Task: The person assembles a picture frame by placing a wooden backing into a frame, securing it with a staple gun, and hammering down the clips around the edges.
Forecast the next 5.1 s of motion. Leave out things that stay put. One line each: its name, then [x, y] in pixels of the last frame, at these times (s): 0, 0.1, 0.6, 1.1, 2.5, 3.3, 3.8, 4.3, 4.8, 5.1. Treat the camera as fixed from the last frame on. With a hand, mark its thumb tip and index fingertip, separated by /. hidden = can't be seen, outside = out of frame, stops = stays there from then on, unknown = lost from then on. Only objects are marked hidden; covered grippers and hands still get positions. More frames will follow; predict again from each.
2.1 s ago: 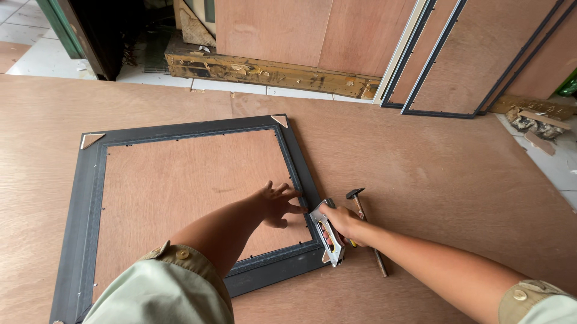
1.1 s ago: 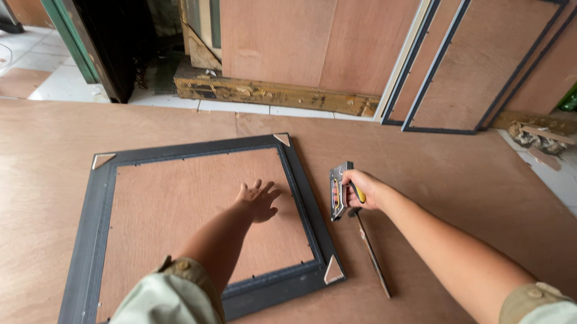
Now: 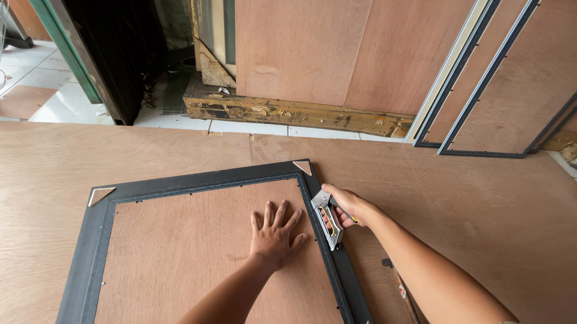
metal staple gun with yellow handle: [328, 219] [327, 220] [324, 219] [409, 231] [420, 263] stops
small wooden-handled hammer: [403, 293] [403, 293] [403, 293] [403, 293] [329, 212] [333, 211] [332, 211] [341, 216] [377, 290] [375, 293]
framed landscape painting with plywood back: [212, 257] [211, 255] [213, 256] [212, 264] [218, 263] [218, 266] [218, 266] [218, 267] [218, 279] [216, 283]
left hand: [307, 239]/[301, 214] [307, 240]/[301, 214] [307, 239]/[301, 214] [305, 255]/[299, 231] [317, 261]/[314, 238] [318, 261]/[314, 236] [318, 264]/[314, 237] [320, 268]/[315, 238] outside/[345, 314] outside/[341, 304]
right hand: [325, 191]/[321, 218] [325, 191]/[321, 218] [321, 191]/[322, 225] [388, 228]/[393, 228] [345, 239]/[332, 216] [344, 236]/[329, 211] [344, 235]/[329, 211] [346, 235]/[341, 212] [394, 318]/[377, 282] [393, 322]/[373, 286]

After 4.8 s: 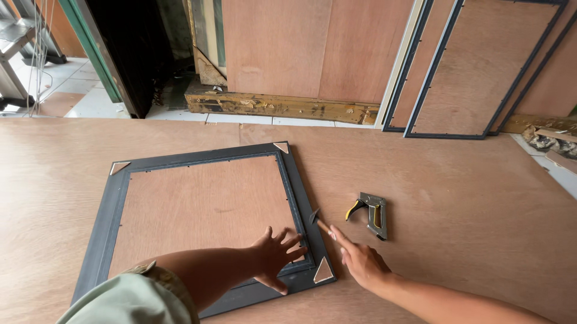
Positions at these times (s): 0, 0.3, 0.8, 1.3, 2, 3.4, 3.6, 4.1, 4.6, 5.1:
small wooden-handled hammer: [334, 234] [330, 234] [327, 242] [328, 242] [349, 248] [344, 236] [344, 236] [344, 236] hidden hidden
framed landscape painting with plywood back: [206, 221] [204, 222] [203, 224] [204, 225] [206, 224] [208, 208] [202, 197] [195, 115] [196, 80] [219, 43]
left hand: [286, 299]/[308, 253] [296, 280]/[305, 246] [300, 277]/[305, 246] [298, 275]/[302, 244] [291, 262]/[296, 235] [193, 315]/[226, 258] [186, 293]/[221, 236] [168, 93]/[182, 86] [129, 32]/[139, 20] outside
right hand: [346, 254]/[332, 227] [343, 255]/[328, 228] [341, 258]/[325, 234] [340, 259]/[325, 232] [347, 253]/[345, 251] [271, 299]/[233, 259] [268, 272]/[228, 238] [245, 100]/[218, 86] [243, 23]/[228, 17] outside

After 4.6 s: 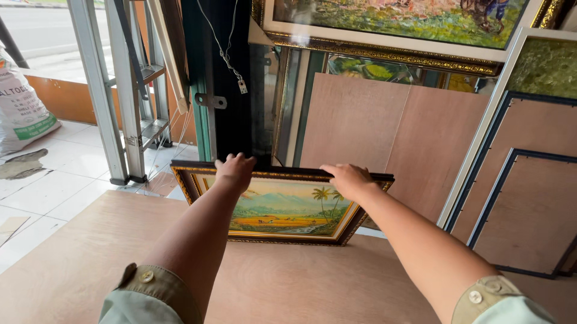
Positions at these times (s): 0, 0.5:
framed landscape painting with plywood back: [283, 205] [303, 174]
left hand: [250, 177]/[256, 167] [276, 133]/[276, 129]
right hand: [333, 182]/[320, 172] [360, 141]/[348, 130]

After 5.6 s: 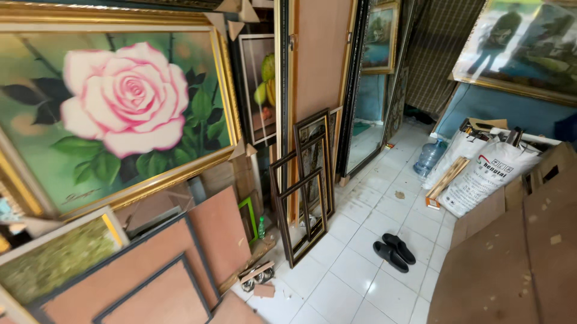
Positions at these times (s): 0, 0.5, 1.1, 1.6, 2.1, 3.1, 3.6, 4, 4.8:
dark open picture frame with corner braces: [304, 216] [304, 216] [304, 216] [306, 210] [318, 213] outside outside hidden outside

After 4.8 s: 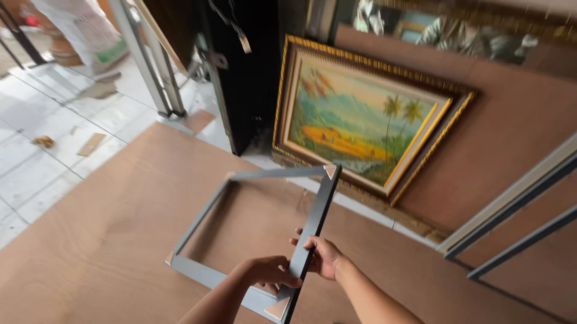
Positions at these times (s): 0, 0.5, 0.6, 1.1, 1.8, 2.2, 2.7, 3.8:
dark open picture frame with corner braces: [257, 234] [278, 306] [314, 295] stops
small plywood backing panel with dark border: [541, 283] [541, 283] [541, 283] [541, 283] outside outside [554, 273] [273, 224]
left hand: [302, 289]/[290, 281] [327, 251]/[325, 241] [321, 247]/[321, 233] [409, 248]/[408, 231] outside [561, 224]/[559, 197] [454, 205]/[440, 187] [205, 220]/[189, 221]
right hand: [307, 252]/[296, 237] [327, 280]/[330, 279] [331, 276]/[330, 274] [432, 269]/[435, 265] outside outside outside [341, 211]/[346, 213]

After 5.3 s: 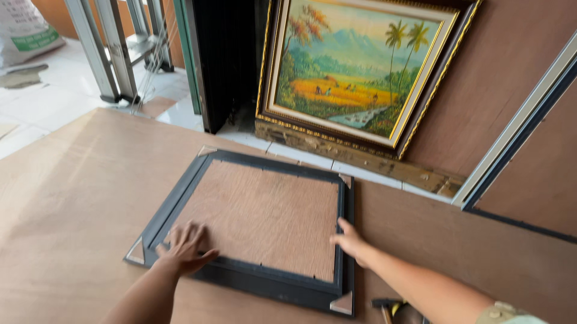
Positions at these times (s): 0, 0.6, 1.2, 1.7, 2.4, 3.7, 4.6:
dark open picture frame with corner braces: [254, 227] [254, 227] [257, 239] [260, 228] [272, 233] [263, 230] [264, 233]
small plywood backing panel with dark border: [261, 216] [260, 217] [261, 229] [260, 223] [268, 225] [262, 224] [263, 227]
left hand: [221, 256]/[206, 229] [243, 273]/[260, 254] [161, 296]/[172, 286] [132, 278]/[146, 272] [174, 241]/[162, 247] [175, 272]/[180, 232] [149, 290]/[174, 258]
right hand: [329, 244]/[338, 218] [331, 246]/[333, 222] [313, 231]/[324, 222] [327, 236]/[342, 232] [328, 245]/[341, 251] [333, 285]/[346, 244] [340, 289]/[346, 248]

